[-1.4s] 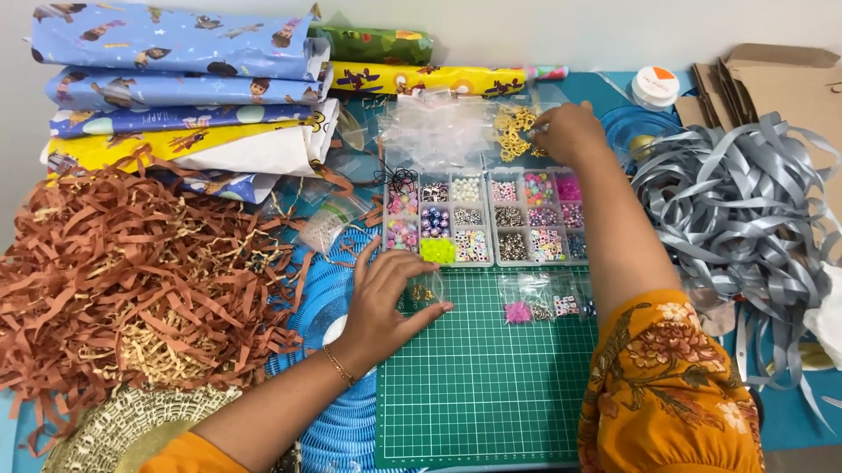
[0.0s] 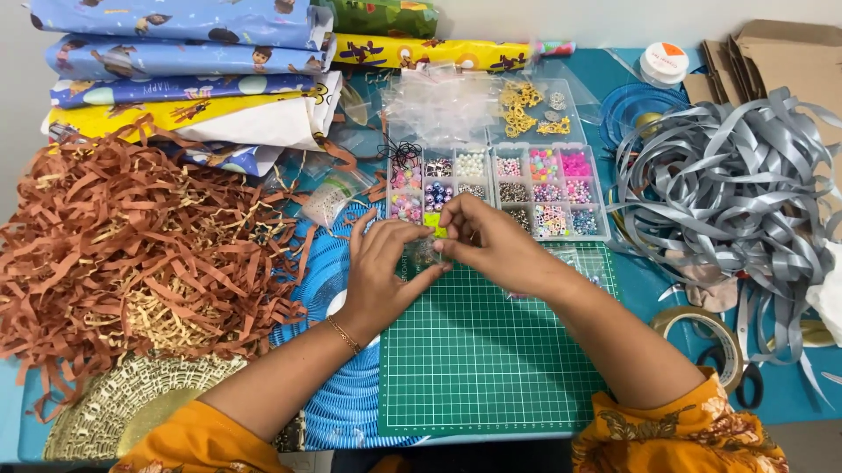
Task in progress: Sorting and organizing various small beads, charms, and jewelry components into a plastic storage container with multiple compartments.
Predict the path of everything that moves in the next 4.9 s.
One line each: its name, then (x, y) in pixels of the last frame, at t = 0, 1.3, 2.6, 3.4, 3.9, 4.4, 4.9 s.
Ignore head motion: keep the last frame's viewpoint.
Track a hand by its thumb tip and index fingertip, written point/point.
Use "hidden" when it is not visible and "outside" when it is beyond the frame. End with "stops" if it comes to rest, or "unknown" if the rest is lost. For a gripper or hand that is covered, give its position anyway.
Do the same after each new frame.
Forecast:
small clear bag of gold charms: (424, 256) (427, 257) (420, 252) (411, 256) (444, 244) (438, 253) (441, 256)
small gold charm: hidden (551, 122) (438, 234) hidden hidden hidden hidden
left hand: (443, 265)/(431, 232) (450, 272)/(436, 236) (445, 262)/(425, 231) (436, 258)/(416, 232) (432, 255)/(433, 247) (422, 247)/(424, 242) (431, 251)/(428, 244)
right hand: (440, 251)/(440, 230) (555, 132)/(557, 120) (445, 243)/(436, 217) (425, 258)/(429, 240) (449, 231)/(445, 233) (439, 252)/(444, 251) (446, 254)/(451, 257)

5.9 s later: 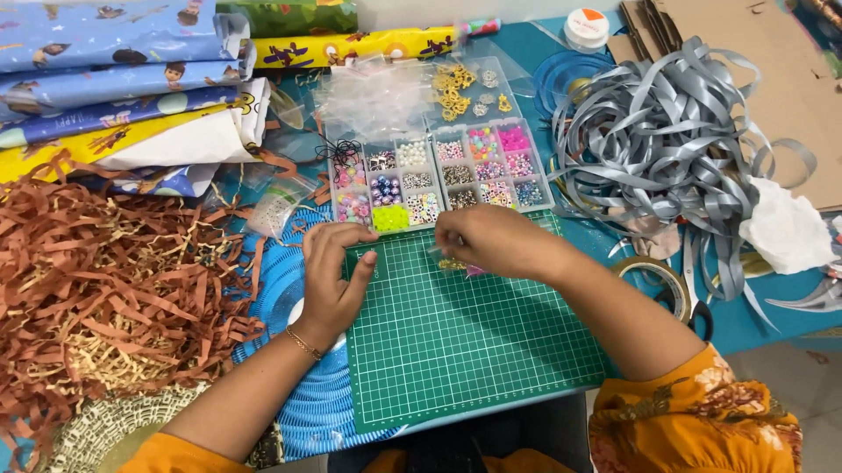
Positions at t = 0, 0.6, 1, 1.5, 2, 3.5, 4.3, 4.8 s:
small clear bag for pastel beads: hidden hidden hidden hidden hidden (438, 121) (402, 260) (400, 258)
small bag of bright pink beads: (475, 269) (474, 261) (473, 257) stops
left hand: (371, 251)/(374, 239) (368, 250)/(374, 239) (367, 251)/(373, 238) (368, 252)/(373, 240) (437, 340)/(423, 323) (390, 264)/(390, 240) (397, 269)/(399, 265) (395, 261)/(395, 257)
right hand: (452, 253)/(447, 248) (458, 281)/(453, 258) (483, 272)/(478, 248) (451, 273)/(453, 267) (479, 184)/(476, 174) (440, 119)/(431, 112) (408, 266)/(404, 261) (408, 263)/(408, 259)

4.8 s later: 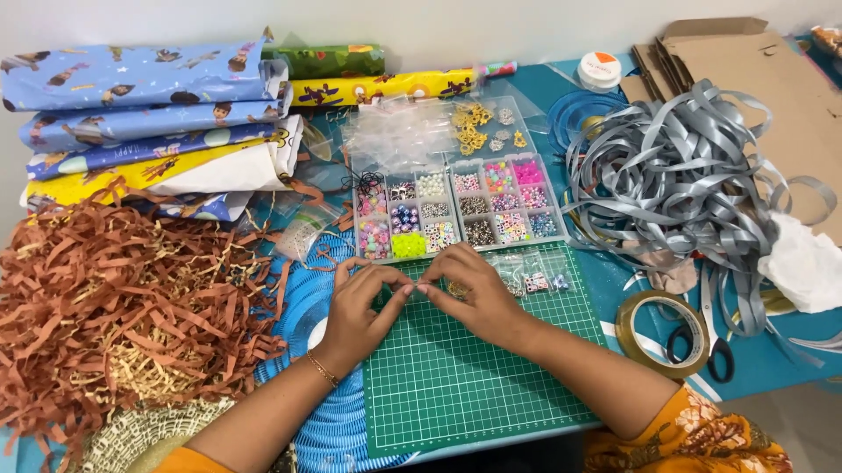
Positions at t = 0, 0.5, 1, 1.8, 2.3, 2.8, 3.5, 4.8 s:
left hand: (411, 286)/(411, 283) (408, 284)/(405, 281) (409, 285)/(407, 280) (412, 292)/(409, 288) (416, 297)/(409, 289) (411, 298)/(409, 295) (422, 305)/(403, 279) (424, 303)/(413, 273)
right hand: (423, 289)/(423, 286) (425, 287)/(428, 287) (425, 292)/(426, 291) (423, 300)/(430, 302) (418, 304)/(425, 303) (416, 305)/(421, 305) (426, 293)/(432, 295) (444, 240)/(437, 234)

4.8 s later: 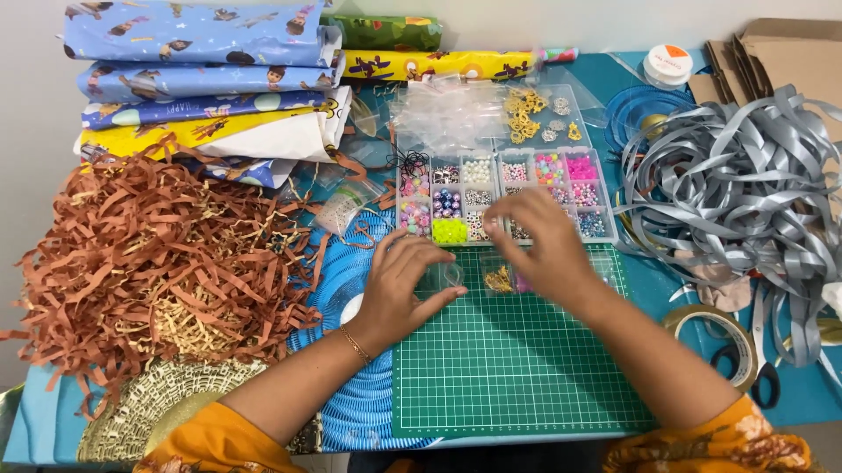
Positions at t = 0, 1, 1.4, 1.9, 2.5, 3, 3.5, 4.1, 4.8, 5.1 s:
small clear bag for pastel beads: (449, 277) (459, 298) (411, 246) (404, 225) (405, 230) (407, 226) (387, 218) (388, 218) (401, 220) (400, 222)
left hand: (463, 290)/(455, 259) (474, 311)/(468, 279) (432, 254)/(411, 231) (412, 235)/(394, 215) (419, 239)/(393, 216) (419, 238)/(393, 215) (401, 228)/(378, 205) (401, 228)/(379, 204) (410, 229)/(388, 211) (413, 231)/(388, 209)
right hand: (490, 228)/(483, 222) (426, 188)/(418, 185) (422, 188)/(418, 185) (413, 183)/(409, 178) (413, 224)/(394, 213) (422, 197)/(398, 176) (416, 189)/(414, 185) (407, 184)/(416, 182) (419, 189)/(417, 182) (414, 215)/(405, 205)

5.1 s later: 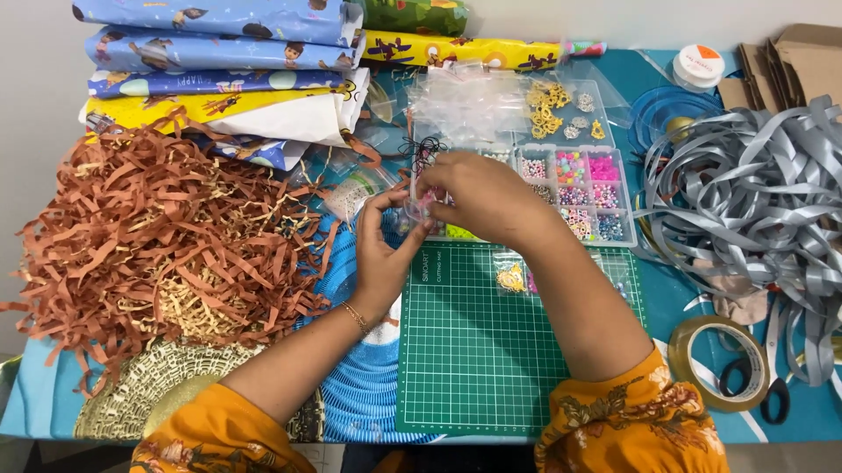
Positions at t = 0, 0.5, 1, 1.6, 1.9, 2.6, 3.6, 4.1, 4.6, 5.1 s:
small clear bag for pastel beads: (418, 213) (417, 215) (414, 215) (422, 219) (411, 223) (403, 212) (414, 211) (430, 227) (437, 231) (448, 242)
left hand: (431, 223)/(407, 199) (437, 227)/(409, 200) (433, 226)/(406, 197) (445, 236)/(416, 191) (440, 232)/(415, 188) (423, 221)/(399, 180) (431, 231)/(401, 188) (418, 218)/(420, 217) (430, 222)/(429, 224) (434, 228)/(433, 236)
right hand: (435, 207)/(425, 196) (431, 212)/(419, 197) (428, 210)/(415, 199) (432, 206)/(427, 209) (418, 223)/(410, 227) (444, 185)/(443, 178) (427, 209)/(426, 209) (436, 218)/(436, 221) (440, 224)/(444, 231) (457, 234)/(460, 231)

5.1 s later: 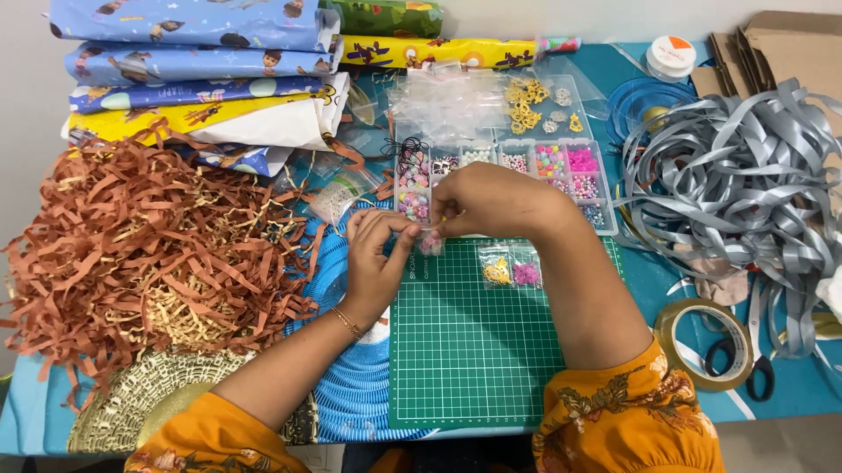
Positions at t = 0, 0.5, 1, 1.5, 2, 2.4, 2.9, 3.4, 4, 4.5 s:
small clear bag for pastel beads: (430, 239) (460, 285) (469, 275) (473, 267) (474, 271) (474, 271) (474, 271) hidden hidden hidden
small empty clear zip bag: hidden hidden hidden hidden hidden (500, 140) (459, 265) (461, 268) (455, 277) (452, 282)
left hand: (416, 226)/(416, 234) (395, 235)/(406, 218) (391, 232)/(403, 218) (396, 242)/(410, 226) (473, 347)/(465, 323) (455, 308)/(470, 275) (447, 265)/(455, 260) (454, 269)/(449, 247) (455, 274)/(443, 281) (454, 279)/(439, 287)
right hand: (439, 231)/(442, 228) (463, 271)/(463, 270) (477, 294)/(472, 274) (488, 299)/(478, 286) (501, 131)/(503, 115) (497, 114)/(509, 133) (473, 265)/(468, 246) (469, 271)/(473, 271) (459, 283)/(464, 285) (453, 292)/(459, 295)

